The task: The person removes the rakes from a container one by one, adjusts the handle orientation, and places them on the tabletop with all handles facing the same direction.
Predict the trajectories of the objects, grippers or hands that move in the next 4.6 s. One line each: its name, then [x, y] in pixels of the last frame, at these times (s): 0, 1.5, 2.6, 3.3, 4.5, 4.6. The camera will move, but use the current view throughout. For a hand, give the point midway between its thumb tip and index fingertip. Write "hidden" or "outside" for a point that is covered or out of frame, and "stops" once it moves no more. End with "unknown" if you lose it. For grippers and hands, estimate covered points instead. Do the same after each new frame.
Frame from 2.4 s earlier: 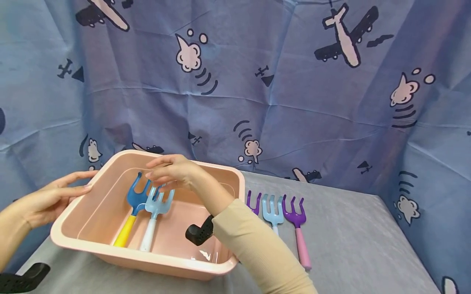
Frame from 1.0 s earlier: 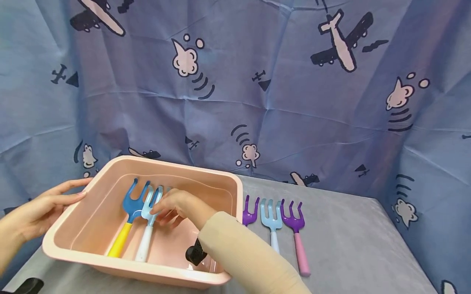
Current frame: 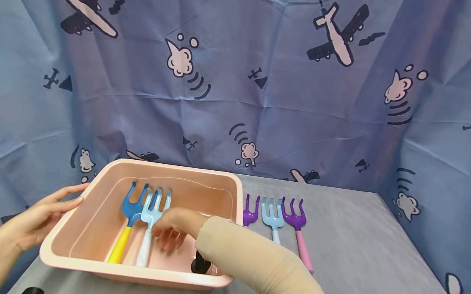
light blue toy rake with pale handle: [149, 229] [139, 224] [130, 209] [135, 189] [184, 170] [188, 168]
right hand: [163, 236] [149, 230] [135, 212] [141, 188] [191, 167] [195, 166]

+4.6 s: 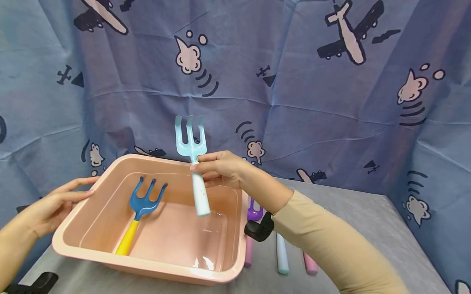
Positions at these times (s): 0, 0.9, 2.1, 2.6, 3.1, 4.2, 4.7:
light blue toy rake with pale handle: [195, 165] [238, 159] [283, 168] [292, 174] [299, 178] [312, 188] [318, 193]
right hand: [201, 163] [245, 159] [285, 167] [293, 175] [303, 178] [313, 187] [321, 191]

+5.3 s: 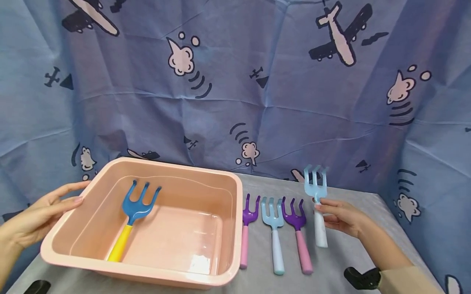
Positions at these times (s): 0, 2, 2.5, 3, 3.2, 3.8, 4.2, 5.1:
light blue toy rake with pale handle: [318, 205] [322, 232] [323, 236] stops
right hand: [324, 204] [329, 230] [327, 232] [331, 227] [332, 219] [320, 192] [303, 172] [266, 156]

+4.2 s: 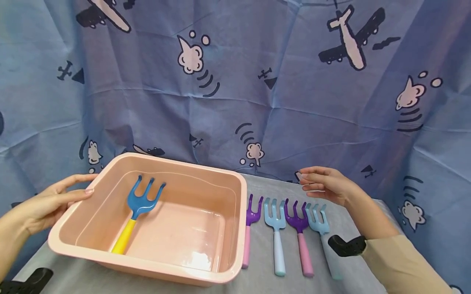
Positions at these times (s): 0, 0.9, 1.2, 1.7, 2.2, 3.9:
right hand: [309, 174] [272, 157] [264, 155] [243, 152] [225, 152] [134, 176]

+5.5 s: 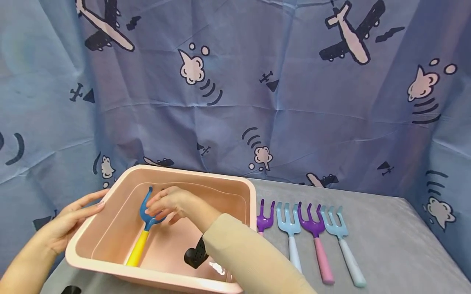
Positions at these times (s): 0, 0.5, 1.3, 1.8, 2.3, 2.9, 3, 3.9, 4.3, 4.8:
blue toy rake with yellow handle: [146, 229] [146, 229] [146, 229] [148, 229] [146, 229] [142, 222] [141, 220] [143, 201] [151, 187] [166, 179]
right hand: [154, 210] [163, 226] [157, 238] [155, 239] [151, 235] [147, 225] [146, 222] [146, 198] [154, 186] [169, 181]

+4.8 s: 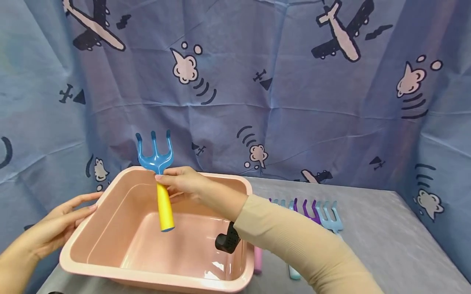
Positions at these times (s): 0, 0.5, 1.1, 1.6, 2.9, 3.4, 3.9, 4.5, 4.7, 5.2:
blue toy rake with yellow handle: [160, 180] [176, 171] [187, 167] [195, 166] [241, 163] [260, 164] [279, 163] [309, 167] [315, 169] [333, 179]
right hand: [164, 181] [180, 172] [191, 168] [198, 167] [243, 162] [261, 164] [278, 161] [309, 164] [314, 166] [337, 177]

